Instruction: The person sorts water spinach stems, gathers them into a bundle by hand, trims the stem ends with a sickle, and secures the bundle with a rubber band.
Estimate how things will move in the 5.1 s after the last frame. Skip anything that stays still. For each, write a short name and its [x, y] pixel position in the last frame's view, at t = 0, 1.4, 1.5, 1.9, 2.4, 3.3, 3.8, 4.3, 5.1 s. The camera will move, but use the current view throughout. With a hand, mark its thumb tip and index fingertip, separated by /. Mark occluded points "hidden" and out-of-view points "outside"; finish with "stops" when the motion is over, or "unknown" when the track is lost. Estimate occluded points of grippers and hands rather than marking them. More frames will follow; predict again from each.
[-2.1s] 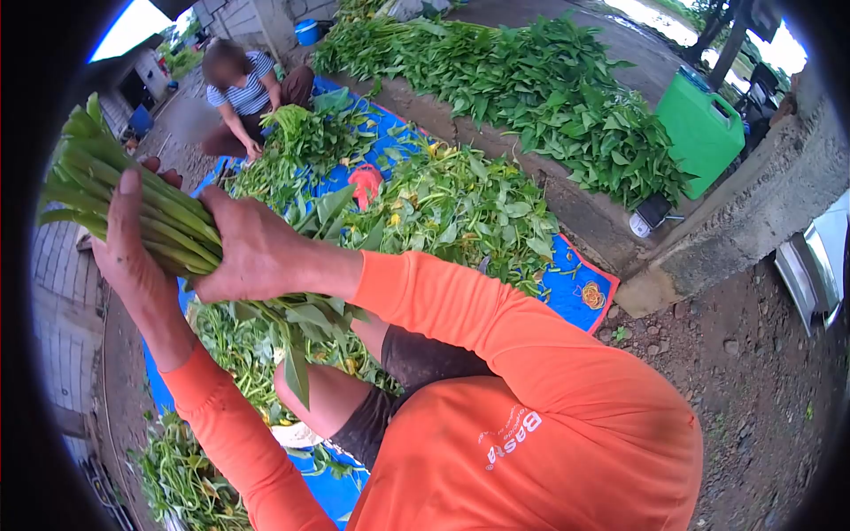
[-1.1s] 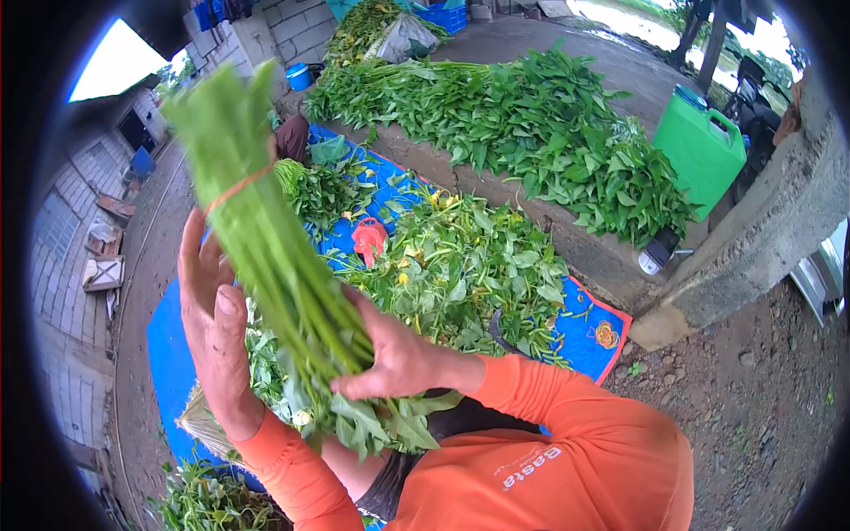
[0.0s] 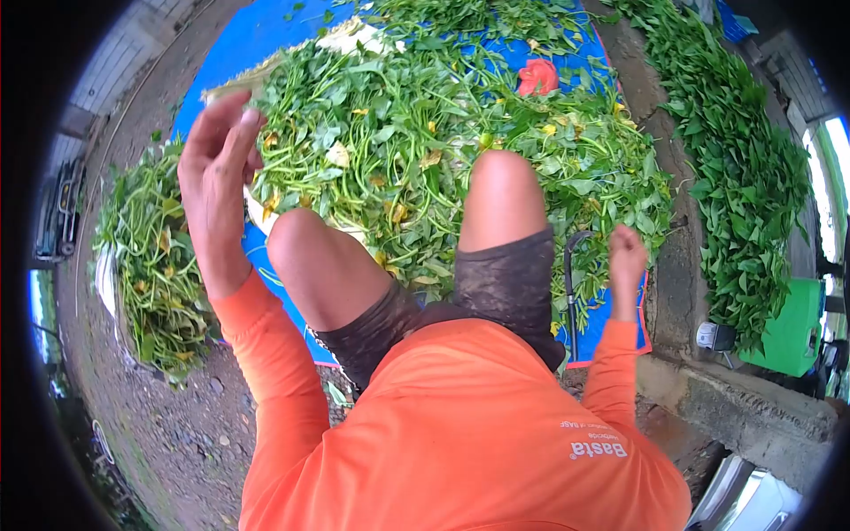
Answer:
armful of loose water spinach: hidden [301, 126] [301, 126] [291, 123] [304, 110] [321, 135] [320, 117] [374, 45] [434, 145]
left hand: [254, 109]/[249, 97] [291, 152]/[266, 162] [294, 151]/[267, 159] [276, 145]/[263, 150] [306, 139]/[293, 132] [286, 128]/[297, 154] [302, 119]/[307, 127] [341, 19]/[323, 44] [370, 133]/[345, 113]
right hand: [614, 235]/[617, 226] [415, 200]/[421, 186] [414, 200]/[418, 186] [410, 198]/[414, 183] [417, 197]/[420, 182] [320, 122]/[349, 121] [309, 120]/[313, 125] [378, 24]/[361, 31] [536, 140]/[536, 139]

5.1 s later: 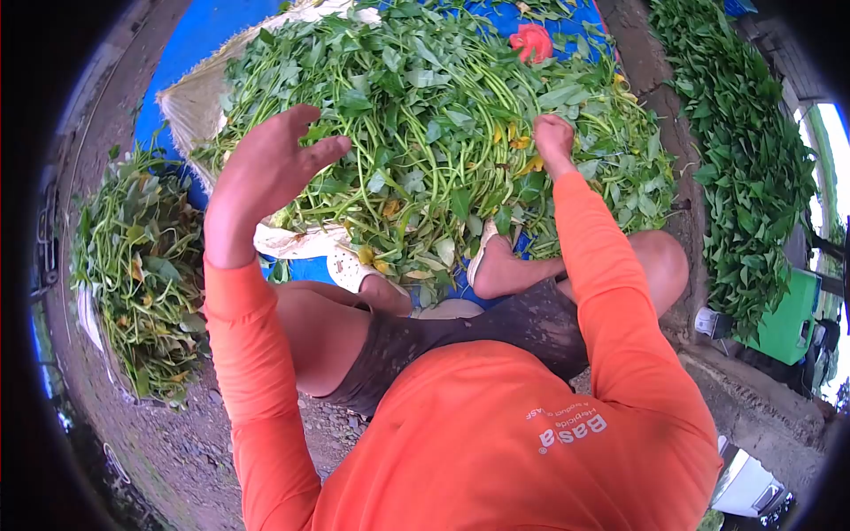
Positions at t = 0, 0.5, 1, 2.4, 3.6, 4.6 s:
bunch of sorted water spinach stems: hidden hidden hidden [428, 64] [418, 96] [370, 93]
left hand: [347, 143]/[312, 114] [351, 191]/[335, 156] [339, 176]/[321, 137] [450, 96]/[456, 109] [416, 78]/[436, 93] [386, 91]/[381, 108]
right hand: [536, 119]/[535, 118] [462, 152]/[474, 142] [487, 150]/[504, 155] [456, 167]/[466, 131] [577, 193]/[587, 174] [522, 149]/[523, 145]

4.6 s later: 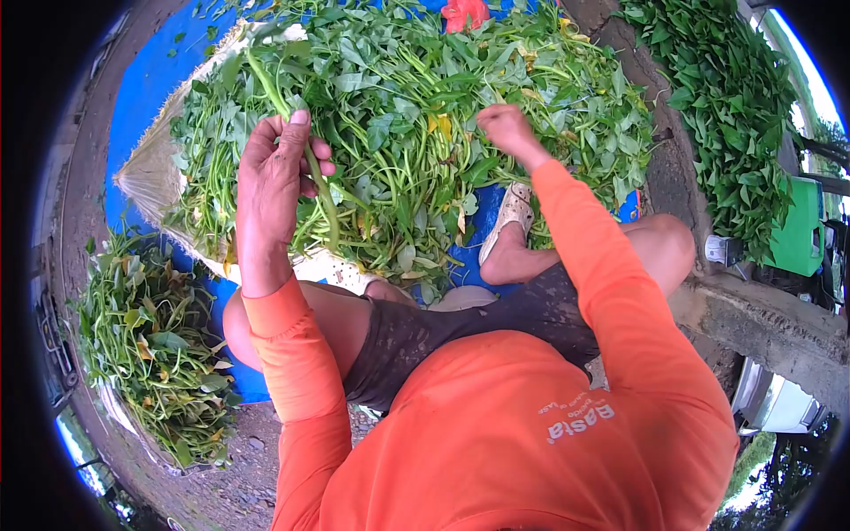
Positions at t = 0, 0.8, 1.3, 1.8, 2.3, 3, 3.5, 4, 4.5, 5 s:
bunch of sorted water spinach stems: [290, 119] [272, 137] [344, 168] [357, 173] [373, 168] [323, 165] [353, 160] [376, 173] [343, 160] [306, 168]
left hand: [304, 112]/[308, 129] [291, 129]/[289, 149] [360, 177]/[360, 189] [373, 178]/[375, 196] [372, 166]/[386, 171] [308, 155]/[326, 157] [348, 159]/[365, 161] [375, 165]/[390, 173] [332, 155]/[351, 157] [286, 160]/[307, 159]
right hand: [481, 119]/[481, 115] [498, 107]/[492, 91] [476, 160]/[467, 153] [449, 201]/[443, 185] [437, 227]/[431, 217] [448, 244]/[450, 236] [397, 222]/[397, 211] [402, 204]/[399, 197] [434, 218]/[409, 200] [499, 172]/[494, 166]

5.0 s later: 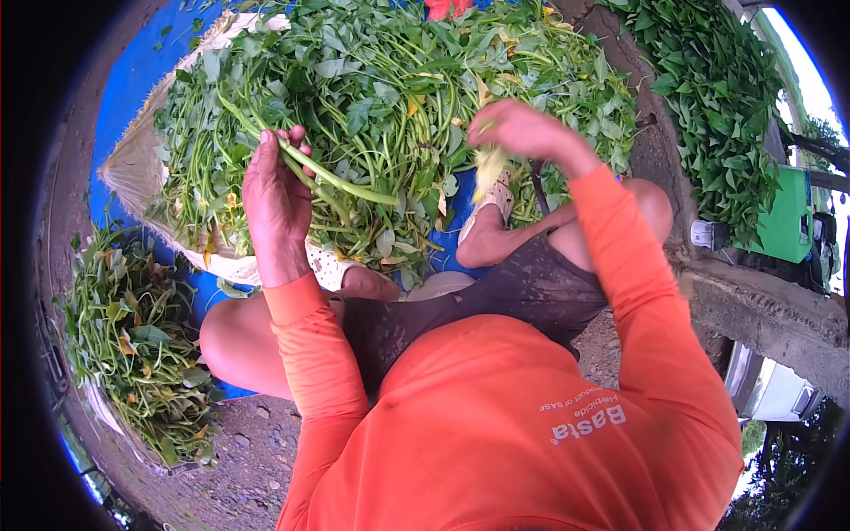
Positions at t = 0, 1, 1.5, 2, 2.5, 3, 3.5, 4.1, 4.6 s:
bunch of sorted water spinach stems: [282, 143] [292, 119] [313, 126] [351, 135] [276, 149] [283, 132] [286, 130] [341, 124] [343, 138]
left hand: [262, 136]/[283, 135] [291, 117]/[310, 120] [317, 127]/[333, 131] [349, 136]/[375, 137] [277, 140]/[293, 150] [285, 125]/[299, 138] [291, 117]/[300, 130] [359, 126]/[370, 136] [364, 133]/[372, 147]
right hand: [477, 148]/[472, 144] [497, 29]/[498, 22] [493, 126]/[494, 107] [414, 192]/[409, 177] [446, 152]/[449, 147] [431, 89]/[439, 86] [482, 37]/[466, 33] [404, 179]/[393, 158] [386, 192]/[367, 166]

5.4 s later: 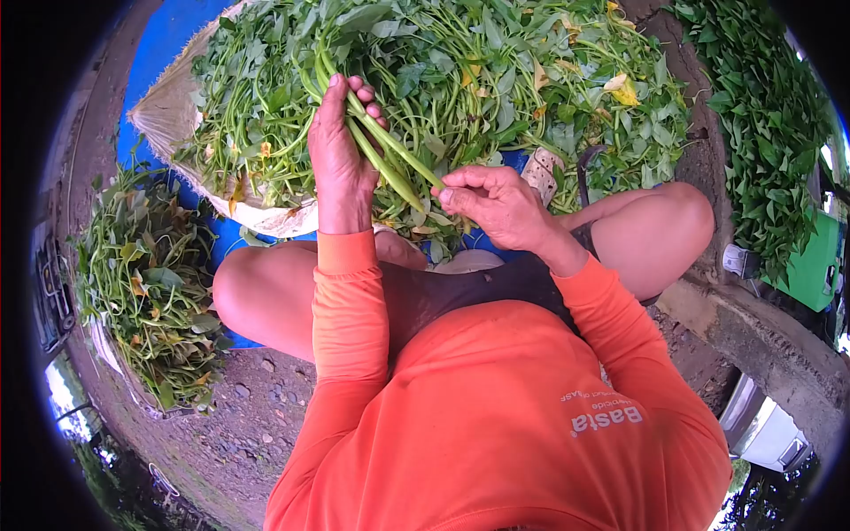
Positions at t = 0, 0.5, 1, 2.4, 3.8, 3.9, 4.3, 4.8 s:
bunch of sorted water spinach stems: [348, 104] [341, 104] [312, 100] [328, 97] [340, 103] [338, 96] [356, 90] [349, 84]
left hand: [333, 78]/[356, 84] [331, 81]/[351, 90] [306, 79]/[327, 84] [348, 72]/[352, 87] [347, 80]/[350, 87] [341, 78]/[345, 84] [368, 69]/[370, 81] [360, 64]/[364, 77]
right hand: [447, 200]/[438, 191] [409, 169]/[402, 136] [585, 65]/[592, 56] [533, 84]/[531, 77] [510, 116]/[505, 113] [589, 64]/[596, 61] [529, 128]/[537, 131] [560, 66]/[565, 70]

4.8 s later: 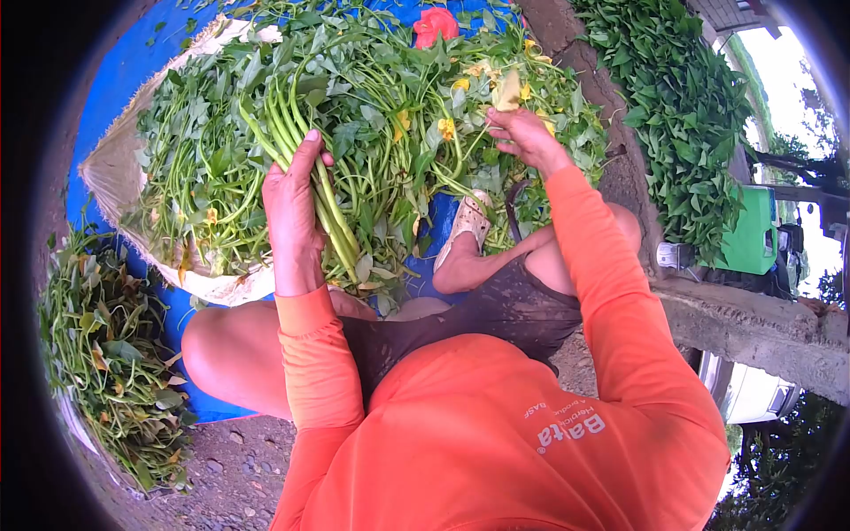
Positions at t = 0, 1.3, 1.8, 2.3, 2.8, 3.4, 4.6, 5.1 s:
bunch of sorted water spinach stems: [303, 153] [295, 173] [304, 165] [330, 164] [304, 181] [305, 173] [273, 179] [220, 196]
left hand: [313, 133]/[316, 145] [307, 154]/[308, 163] [329, 153]/[324, 154] [344, 154]/[356, 161] [294, 150]/[312, 160] [314, 149]/[322, 159] [272, 153]/[283, 165] [202, 171]/[215, 171]
right hand: [485, 115]/[489, 117] [497, 162]/[484, 142] [484, 181]/[475, 152] [414, 234]/[393, 208] [421, 236]/[416, 215] [421, 262]/[421, 257] [396, 250]/[391, 235] [548, 90]/[549, 70]

